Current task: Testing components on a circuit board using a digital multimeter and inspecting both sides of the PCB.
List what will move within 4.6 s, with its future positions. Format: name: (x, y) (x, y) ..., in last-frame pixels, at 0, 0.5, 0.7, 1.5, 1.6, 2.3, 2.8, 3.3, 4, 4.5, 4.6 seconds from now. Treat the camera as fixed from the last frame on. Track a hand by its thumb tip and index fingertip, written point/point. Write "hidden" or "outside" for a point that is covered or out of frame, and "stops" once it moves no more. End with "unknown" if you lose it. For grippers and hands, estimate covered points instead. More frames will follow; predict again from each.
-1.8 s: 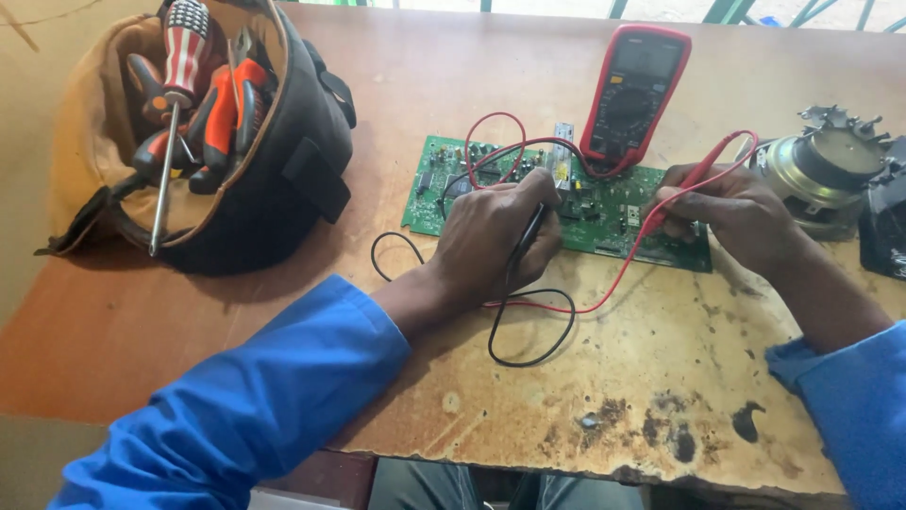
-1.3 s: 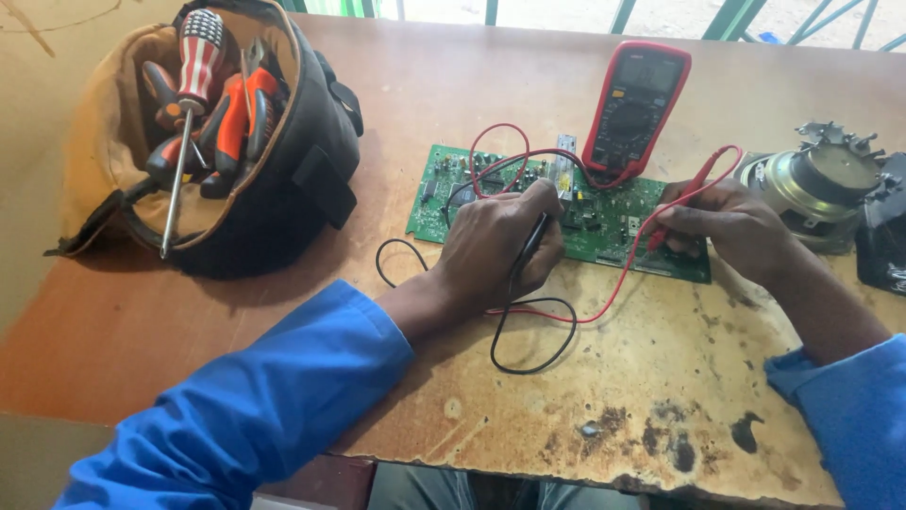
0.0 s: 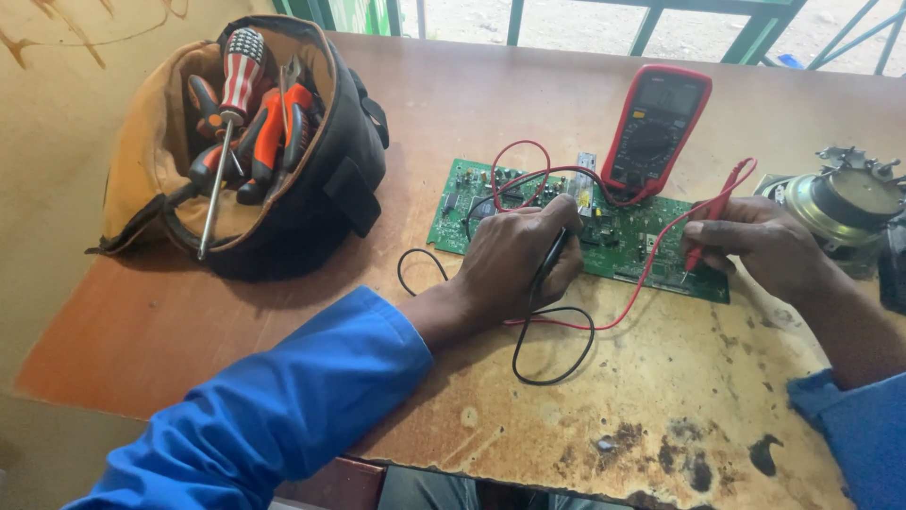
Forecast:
green circuit board: (586, 232) (586, 232) (586, 232) (586, 232) (586, 232) (586, 232) (589, 233) (604, 244) (682, 272) (691, 262) (689, 264)
red multimeter probe with lead: (706, 228) (704, 226) (701, 229) (700, 221) (698, 220) (578, 200) (519, 109) (520, 161) (463, 154) (456, 160) (454, 161)
black multimeter probe with lead: (553, 251) (556, 251) (560, 251) (564, 245) (564, 242) (540, 199) (538, 190) (536, 184) (518, 174) (489, 182) (482, 188)
left hand: (568, 245)/(568, 233) (569, 247)/(569, 233) (569, 247)/(570, 234) (572, 241)/(572, 229) (573, 236)/(578, 227) (581, 174)/(594, 184) (547, 132)/(527, 123) (526, 168)/(529, 173) (486, 164)/(516, 155) (477, 149)/(505, 136) (493, 170)/(508, 135)
right hand: (692, 230)/(687, 249) (683, 233)/(682, 247) (679, 231)/(682, 248) (681, 212)/(681, 248) (679, 211)/(688, 255) (609, 247)/(608, 254) (574, 261)/(604, 200) (571, 242)/(581, 221) (649, 242)/(654, 236) (705, 235)/(692, 227) (694, 236)/(686, 232)

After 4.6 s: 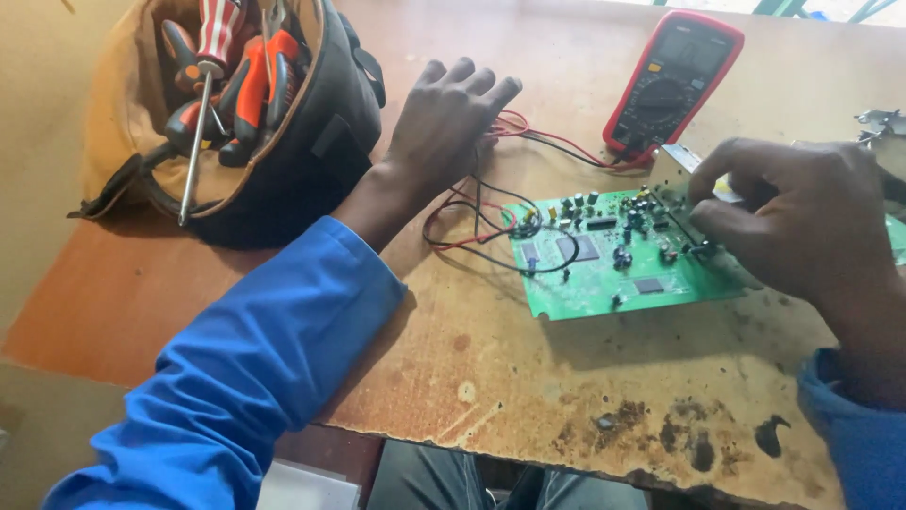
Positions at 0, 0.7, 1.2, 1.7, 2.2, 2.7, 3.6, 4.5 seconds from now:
green circuit board: (701, 235) (715, 221) (713, 215) (724, 210) (731, 195) (736, 194) (718, 183) (674, 209)
red multimeter probe with lead: (446, 117) (430, 127) stops
black multimeter probe with lead: (478, 149) (475, 122) stops
left hand: (493, 130)/(510, 90) (554, 185)/(524, 191) (503, 171)/(477, 171) (544, 185)/(559, 192) (565, 186)/(564, 193) (598, 219)/(593, 225) (632, 291)/(627, 290) (642, 350)/(654, 328)
right hand: (708, 204)/(699, 200) (690, 203)/(689, 197) (693, 192)/(694, 189) (735, 184)/(721, 165) (775, 158)/(752, 147) (775, 133)/(791, 118) (740, 163)/(726, 104) (620, 166)/(601, 134)

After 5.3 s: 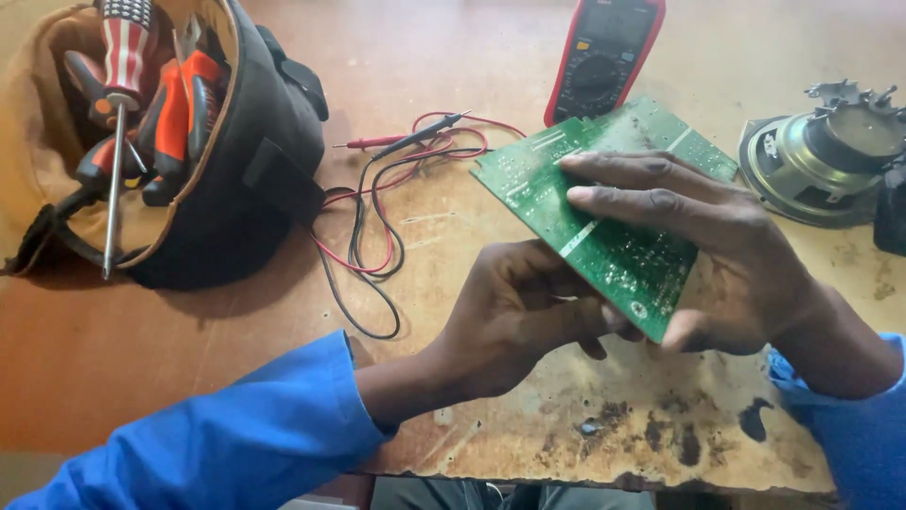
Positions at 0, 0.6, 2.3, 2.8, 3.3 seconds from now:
left hand: (618, 316)/(627, 302) (629, 299)/(641, 275) (610, 337)/(610, 338) unknown
right hand: (678, 347)/(579, 197) (693, 326)/(593, 184) (658, 141)/(622, 184) (633, 168)/(612, 191) (644, 372)/(633, 324)

